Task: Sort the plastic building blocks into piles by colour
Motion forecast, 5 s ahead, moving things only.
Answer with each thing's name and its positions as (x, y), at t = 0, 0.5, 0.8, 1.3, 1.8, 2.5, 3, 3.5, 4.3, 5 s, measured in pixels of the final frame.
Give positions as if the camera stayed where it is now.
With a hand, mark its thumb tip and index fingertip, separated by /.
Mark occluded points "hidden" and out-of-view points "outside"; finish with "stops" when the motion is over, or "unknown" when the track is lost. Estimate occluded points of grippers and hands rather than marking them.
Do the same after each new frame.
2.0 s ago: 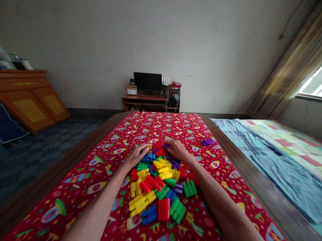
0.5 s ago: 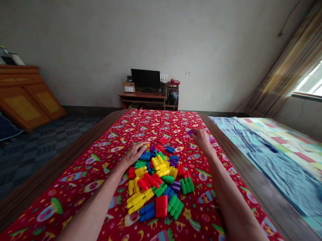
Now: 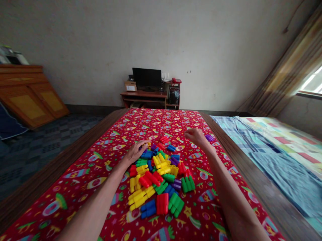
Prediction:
red building block: (165, 140) (165, 140) (165, 140) (165, 140) (181, 137) (184, 138) hidden hidden hidden hidden
red building block: (162, 147) (162, 147) (162, 147) (162, 147) (162, 147) (161, 144) (184, 135) (182, 139) (182, 139) hidden
red building block: (182, 169) (182, 169) (182, 169) (182, 169) (182, 169) (182, 169) (182, 169) (182, 169) (180, 169) (182, 140)
left hand: (148, 145)/(151, 144) (148, 143)/(150, 142) (142, 142)/(146, 137) (142, 141)/(145, 137) (141, 140)/(146, 139) (141, 140)/(146, 140) (142, 141)/(147, 140) (145, 143)/(148, 140) (145, 143)/(149, 143) (145, 143)/(150, 145)
right hand: (187, 135)/(184, 137) (171, 164)/(167, 156) (173, 154)/(167, 152) (165, 146)/(158, 144) (178, 137)/(178, 134) (160, 149)/(156, 143) (184, 134)/(181, 131) (172, 149)/(166, 146) (180, 167)/(171, 156) (189, 140)/(184, 139)

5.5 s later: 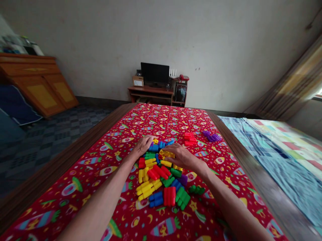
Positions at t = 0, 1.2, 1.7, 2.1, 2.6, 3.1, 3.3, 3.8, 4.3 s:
red building block: (153, 173) (153, 173) (153, 173) (162, 160) (172, 144) (175, 136) (185, 131) (190, 137) (190, 138)
red building block: (165, 172) (165, 172) (165, 172) (169, 163) (173, 152) (170, 141) (172, 144) (171, 140) (182, 137)
left hand: (153, 138)/(158, 140) (153, 138)/(157, 140) (152, 138)/(157, 141) (153, 138)/(158, 140) (152, 140)/(157, 142) (174, 141)/(168, 146) (176, 145)/(168, 150) (173, 140)/(171, 145) (164, 142)/(166, 137)
right hand: (165, 160)/(161, 153) (186, 136)/(182, 136) (171, 143)/(167, 143) (149, 184)/(146, 186) (171, 136)/(166, 139) (177, 134)/(174, 131) (189, 129)/(185, 127) (193, 131)/(189, 129) (198, 131)/(197, 137)

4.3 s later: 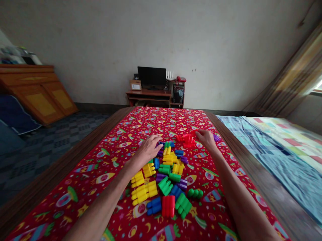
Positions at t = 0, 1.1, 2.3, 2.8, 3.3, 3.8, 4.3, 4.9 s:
red building block: hidden (141, 172) (140, 171) (187, 130) (188, 138) hidden hidden hidden
purple building block: hidden hidden hidden (156, 145) (156, 145) (158, 147) (163, 147) (207, 125)
left hand: (162, 145)/(163, 140) (154, 151)/(155, 142) (160, 148)/(161, 142) (155, 145)/(157, 142) (153, 143)/(155, 140) (159, 150)/(161, 147) (163, 144)/(165, 136) (159, 146)/(162, 141)
right hand: (196, 133)/(195, 138) (145, 184)/(144, 179) (144, 180)/(141, 178) (186, 132)/(184, 128) (193, 133)/(189, 132) (163, 153)/(161, 153) (161, 149)/(161, 147) (208, 127)/(207, 125)

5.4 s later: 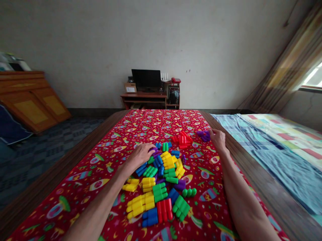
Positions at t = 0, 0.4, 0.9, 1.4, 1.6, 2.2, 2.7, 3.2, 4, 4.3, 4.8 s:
purple building block: (156, 152) (160, 142) (202, 134) (202, 135) hidden hidden hidden hidden hidden hidden hidden
purple building block: hidden hidden hidden hidden hidden (159, 154) (160, 145) (163, 145) (201, 135) (201, 135) hidden
left hand: (154, 150)/(157, 149) (161, 144)/(160, 139) (153, 148)/(155, 140) (155, 152)/(159, 149) (152, 151)/(152, 151) (158, 157)/(160, 152) (161, 150)/(161, 144) (165, 149)/(166, 141) (158, 147)/(160, 138) (157, 148)/(160, 139) (153, 147)/(154, 146)
right hand: (210, 130)/(208, 132) (171, 138)/(168, 139) (203, 136)/(204, 138) (209, 127)/(206, 129) (195, 127)/(192, 129) (185, 151)/(185, 150) (201, 140)/(197, 140) (190, 128)/(189, 135) (212, 132)/(210, 133) (212, 131)/(212, 129) (174, 145)/(170, 144)

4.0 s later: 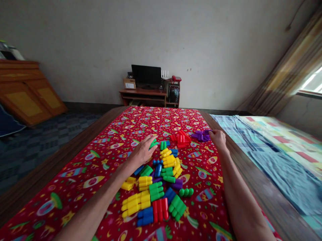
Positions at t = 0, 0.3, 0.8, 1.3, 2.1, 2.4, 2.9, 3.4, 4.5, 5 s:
yellow building block: hidden hidden hidden hidden hidden (152, 150) (165, 143) (212, 147) (202, 147) (210, 148)
left hand: (156, 145)/(159, 136) (155, 146)/(159, 137) (151, 145)/(152, 144) (161, 155)/(160, 144) (159, 174)/(160, 175) (144, 152)/(148, 146) (145, 152)/(147, 153) (143, 149)/(142, 146) stops
right hand: (211, 132)/(209, 133) (211, 131)/(211, 130) (172, 144)/(169, 143) (162, 156)/(157, 150) (161, 160)/(157, 152) (159, 162)/(151, 151) (165, 147)/(166, 145) (211, 148)/(212, 150) (207, 148)/(203, 147) (212, 142)/(210, 143)

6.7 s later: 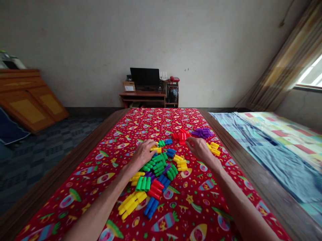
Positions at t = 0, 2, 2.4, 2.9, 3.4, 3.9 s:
yellow building block: (156, 150) hidden (206, 149) (206, 149) hidden hidden
yellow building block: (179, 159) (179, 159) (180, 161) (184, 155) (186, 148) (208, 146)
left hand: (156, 150)/(158, 148) (163, 168)/(166, 162) (158, 159)/(161, 156) stops

